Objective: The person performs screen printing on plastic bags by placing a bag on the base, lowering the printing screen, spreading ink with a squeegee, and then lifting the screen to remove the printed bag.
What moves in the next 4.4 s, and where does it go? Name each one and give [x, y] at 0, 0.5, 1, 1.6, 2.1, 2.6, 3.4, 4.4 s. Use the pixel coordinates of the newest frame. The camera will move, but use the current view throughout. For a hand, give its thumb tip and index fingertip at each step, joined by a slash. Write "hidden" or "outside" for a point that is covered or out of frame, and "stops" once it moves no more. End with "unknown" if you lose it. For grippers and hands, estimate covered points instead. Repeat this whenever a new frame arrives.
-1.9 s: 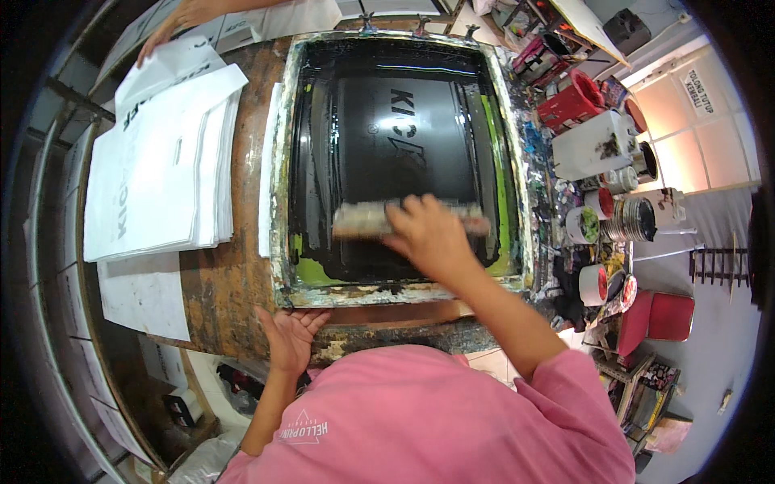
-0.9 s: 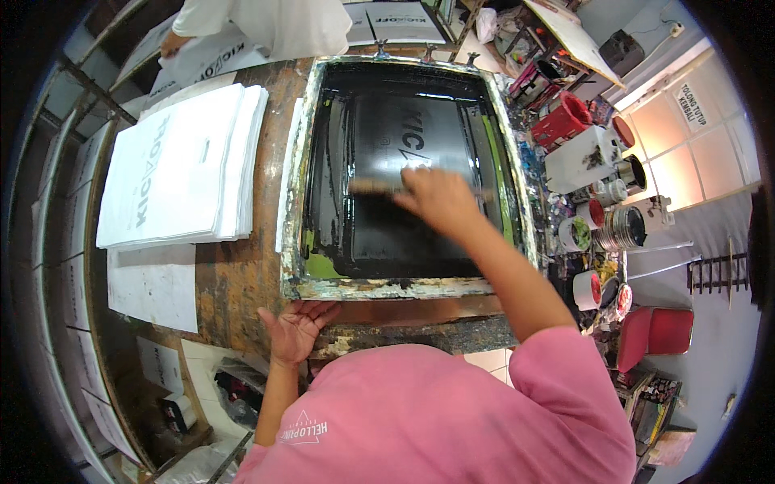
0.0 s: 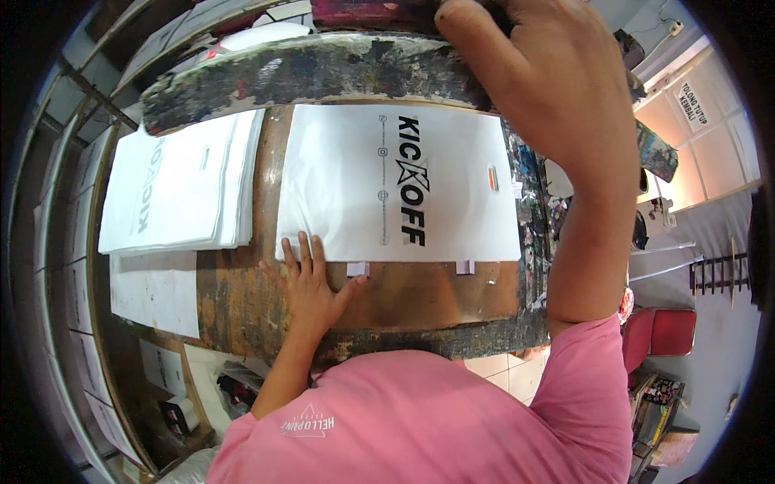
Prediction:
wooden squeegee: [436, 12] outside [459, 14] [436, 252] [409, 200] [404, 88] [439, 242] hidden
ink-stained printing screen frame: [400, 60] [390, 9] [431, 60] [400, 174] [402, 181] [404, 180] [417, 179] [393, 13]
white KICKOFF plastic bag: [397, 184] [386, 169] [218, 203] [189, 187] [189, 187] [189, 187] [189, 187] hidden
white KICKOFF plastic bag: hidden hidden [417, 181] hidden hidden hidden hidden [404, 168]
left hand: [360, 278]/[313, 238] [277, 214]/[258, 187] [121, 221]/[115, 198] [211, 302]/[284, 270] [252, 309]/[305, 304] [245, 322]/[296, 306] [202, 313]/[266, 277] [301, 203]/[284, 184]
right hand: outside/[499, 32] outside/[484, 1] outside/[483, 22] [417, 264]/[421, 223] [396, 216]/[396, 192] [383, 95]/[392, 87] [412, 254]/[435, 231] outside

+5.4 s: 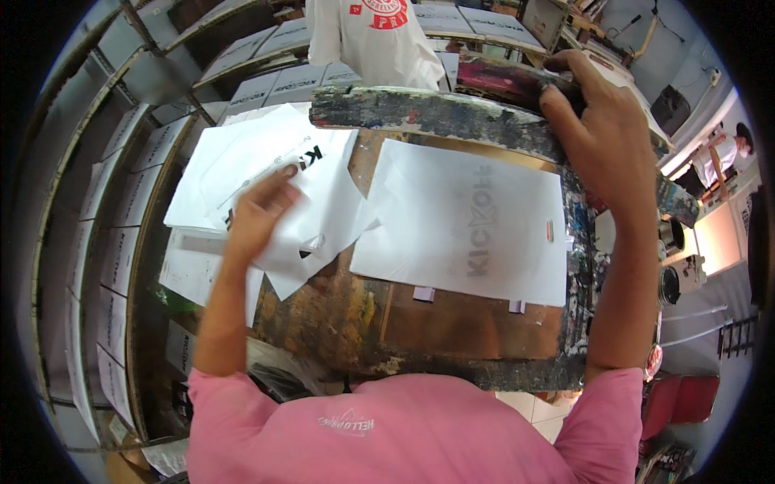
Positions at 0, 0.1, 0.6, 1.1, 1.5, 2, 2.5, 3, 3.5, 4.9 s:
wooden squeegee: [539, 87] [533, 119] [471, 313] [475, 174] [477, 145] [479, 305] [535, 175] [536, 118] [532, 59] [554, 93]
ink-stained printing screen frame: [496, 115] [484, 141] [476, 223] [468, 226] [468, 224] [480, 221] [516, 201] [505, 99] [503, 92] [571, 152]
white KICKOFF plastic bag: [466, 220] [466, 220] [466, 220] [466, 220] [466, 220] [466, 220] [466, 220] [476, 213] [423, 210] [389, 196]
left hand: [289, 197]/[280, 160] [320, 253]/[346, 198] [327, 300]/[363, 307] [312, 322]/[356, 320] [312, 326]/[357, 318] [318, 316]/[363, 311] [373, 267]/[368, 222] [413, 275]/[387, 240] [305, 219]/[291, 199] outside
right hand: [551, 97]/[561, 68] [534, 136]/[552, 94] [455, 328]/[461, 302] [458, 180]/[467, 171] [459, 148]/[469, 142] [459, 311]/[475, 293] [523, 174]/[547, 169] [534, 46]/[558, 87] [550, 58]/[564, 75] [513, 100]/[544, 115]

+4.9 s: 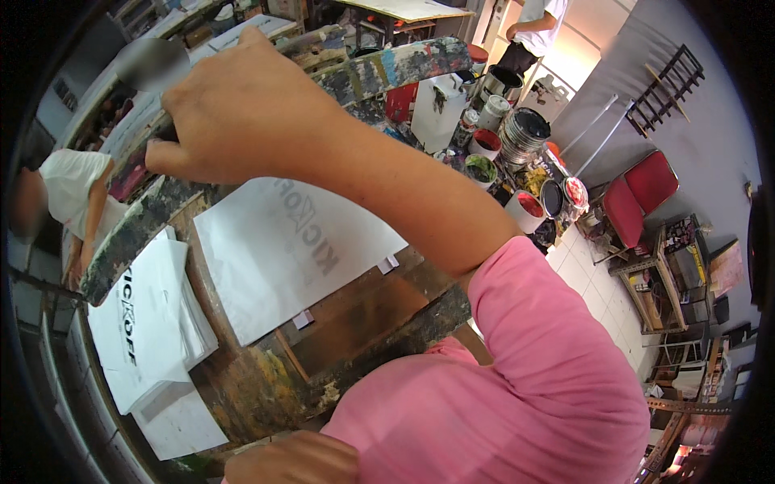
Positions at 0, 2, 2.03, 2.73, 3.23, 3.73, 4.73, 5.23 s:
wooden squeegee: [200, 103] [236, 96] [238, 94] [228, 168] [349, 306] [277, 177] [313, 275] [181, 157]
ink-stained printing screen frame: [260, 127] [285, 118] [285, 118] [245, 207] [296, 230] [303, 230] [266, 235] [193, 199]
left hand: outside [445, 384]/[410, 407] [478, 358]/[437, 384] [177, 357]/[219, 302] [239, 385]/[287, 356] [249, 405]/[287, 374] [218, 416]/[244, 369] [303, 326]/[258, 314]
right hand: [163, 156]/[214, 124] [177, 154]/[221, 126] [186, 150]/[230, 124] [192, 173]/[241, 158] [350, 330]/[336, 307] [268, 192]/[266, 178] [311, 294]/[314, 266] [161, 163]/[221, 134]

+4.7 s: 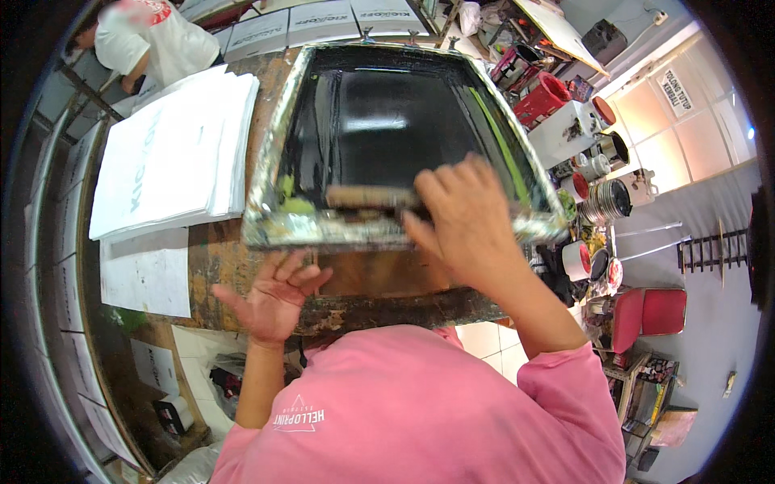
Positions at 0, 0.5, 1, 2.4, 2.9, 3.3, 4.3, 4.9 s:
wooden squeegee: [421, 200] [433, 8] outside [421, 231] [397, 153] [393, 71] [440, 108] hidden
ink-stained printing screen frame: [400, 136] [411, 49] outside [401, 144] [393, 154] [395, 154] [422, 114] [410, 5]
white KICKOFF plastic bag: [395, 166] [395, 166] [383, 151] [158, 116] [158, 116] [158, 116] hidden hidden
white KICKOFF plastic bag: hidden hidden hidden hidden hidden hidden [413, 198] [391, 148]
left hand: [210, 289]/[277, 253] [343, 243]/[304, 207] [353, 229]/[313, 195] [234, 262]/[297, 249] [246, 289]/[300, 287] [238, 303]/[296, 273] [161, 268]/[246, 178] [346, 213]/[312, 179]
right hand: [407, 216]/[428, 192] outside/[477, 25] outside [407, 247]/[409, 221] [383, 166]/[385, 146] [374, 75]/[382, 68] [412, 113]/[447, 101] outside

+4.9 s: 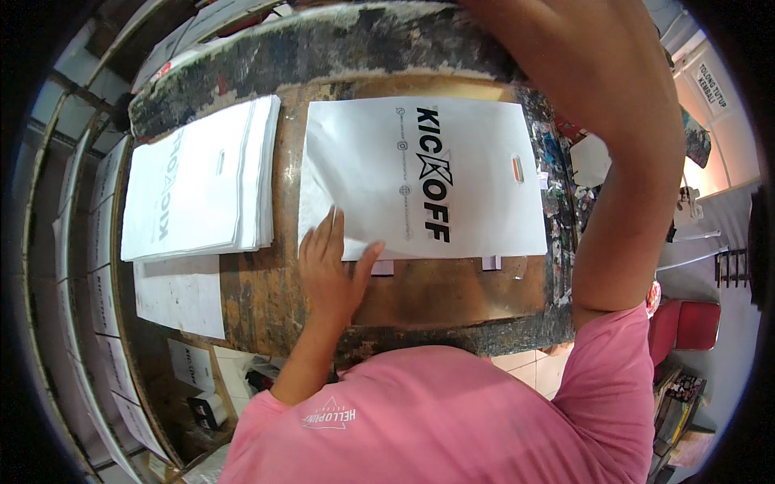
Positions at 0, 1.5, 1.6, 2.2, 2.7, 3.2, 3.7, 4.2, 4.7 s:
wooden squeegee: hidden [450, 277] [441, 282] [420, 107] [426, 118] [451, 267] [442, 42] [444, 0] outside
ink-stained printing screen frame: [412, 42] [431, 172] [428, 175] [426, 174] [427, 176] [434, 175] [416, 104] [375, 4] [368, 27]
white KICKOFF plastic bag: [421, 178] [207, 206] [207, 206] [207, 206] [207, 206] [207, 206] [207, 206] hidden hidden
white KICKOFF plastic bag: hidden hidden hidden hidden hidden hidden [406, 218] [410, 166] [300, 197]
left hand: [376, 248]/[338, 213] [273, 298]/[329, 285] [283, 295]/[333, 291] [282, 322]/[331, 305] [277, 322]/[328, 303] [255, 321]/[311, 302] [373, 273]/[331, 235] [365, 207]/[345, 184] [198, 228]/[187, 206]
right hand: outside/[517, 5] [437, 295]/[436, 264] [427, 300]/[427, 271] [402, 116]/[410, 104] [405, 127]/[415, 115] [430, 284]/[444, 256] [440, 38]/[475, 31] outside outside

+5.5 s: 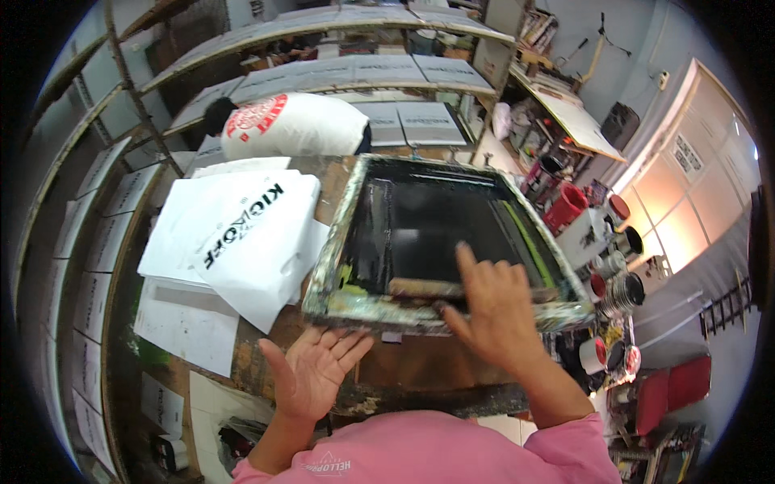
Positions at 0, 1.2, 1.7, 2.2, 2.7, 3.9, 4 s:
wooden squeegee: [470, 292] [438, 188] [448, 316] [487, 211] hidden [482, 138] [483, 177]
ink-stained printing screen frame: [442, 236] [433, 258] [433, 257] [457, 224] [443, 159] [441, 172] [447, 205]
white KICKOFF plastic bag: [451, 245] [451, 245] [451, 245] [451, 245] [431, 261] [250, 239] [256, 238]
left hand: [266, 338]/[334, 308] [289, 370]/[338, 360] [292, 360]/[343, 355] [301, 321]/[344, 258] [393, 336]/[358, 296] [217, 209]/[196, 171] [311, 289]/[292, 220]
right hand: [447, 308]/[463, 262] [422, 193]/[426, 183] [429, 327]/[441, 309] [470, 216]/[492, 203] [477, 102]/[504, 136] [485, 145]/[502, 111] [477, 182]/[497, 129]

